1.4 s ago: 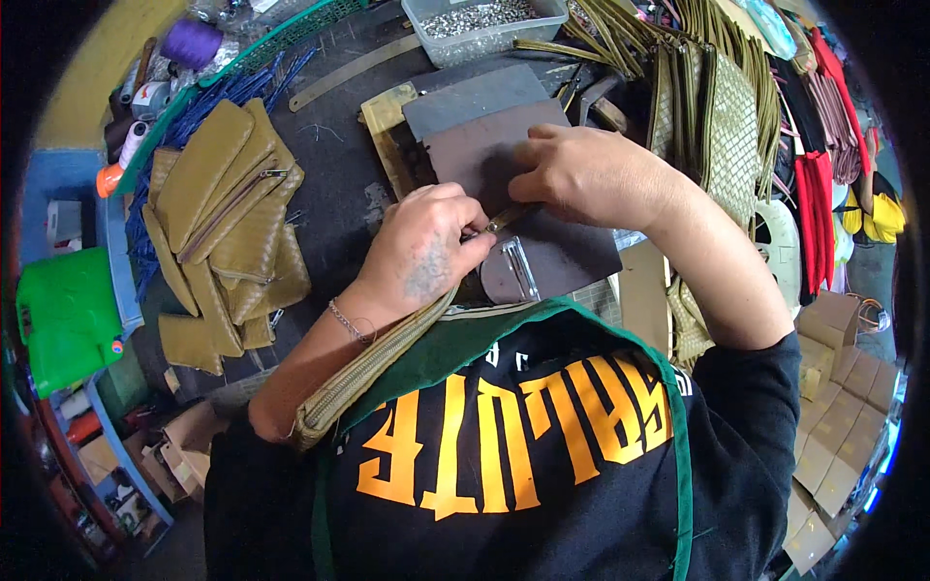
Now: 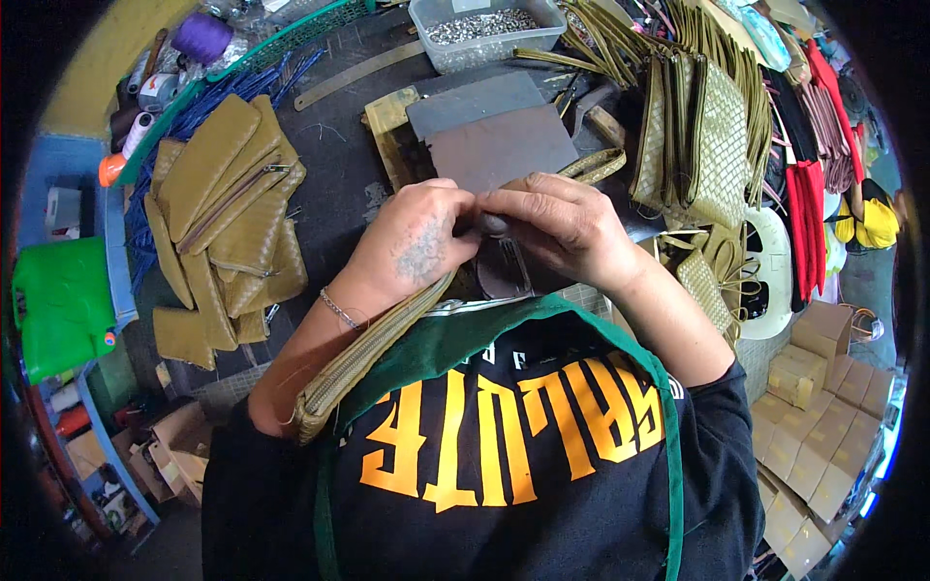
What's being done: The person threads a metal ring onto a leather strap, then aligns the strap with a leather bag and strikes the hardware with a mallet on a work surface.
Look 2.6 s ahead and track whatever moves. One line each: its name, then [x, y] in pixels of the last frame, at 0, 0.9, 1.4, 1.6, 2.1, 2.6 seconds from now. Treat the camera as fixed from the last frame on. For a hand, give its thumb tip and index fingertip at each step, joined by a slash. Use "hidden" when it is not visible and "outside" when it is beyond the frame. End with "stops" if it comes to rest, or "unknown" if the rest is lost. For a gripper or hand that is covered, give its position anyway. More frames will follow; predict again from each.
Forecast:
olive woven leather pouch: [363, 356] [355, 329] [357, 322] [357, 325] [362, 320] [366, 341]
olive leather strap: [581, 168] [597, 169] [595, 174] [594, 175] [505, 198] [566, 195]
metal rivet-setting punch: [493, 227] [450, 207] [432, 187] [436, 187] [451, 180] [471, 206]
left hand: [470, 239]/[473, 220] [478, 227]/[478, 206] [471, 213]/[470, 199] [472, 214]/[468, 201] [479, 209]/[473, 200] [488, 219]/[480, 211]
right hand: [508, 235]/[484, 197] [489, 219]/[461, 181] [514, 215]/[503, 204] [508, 213]/[498, 203] [531, 185]/[517, 171] [590, 120]/[589, 119]

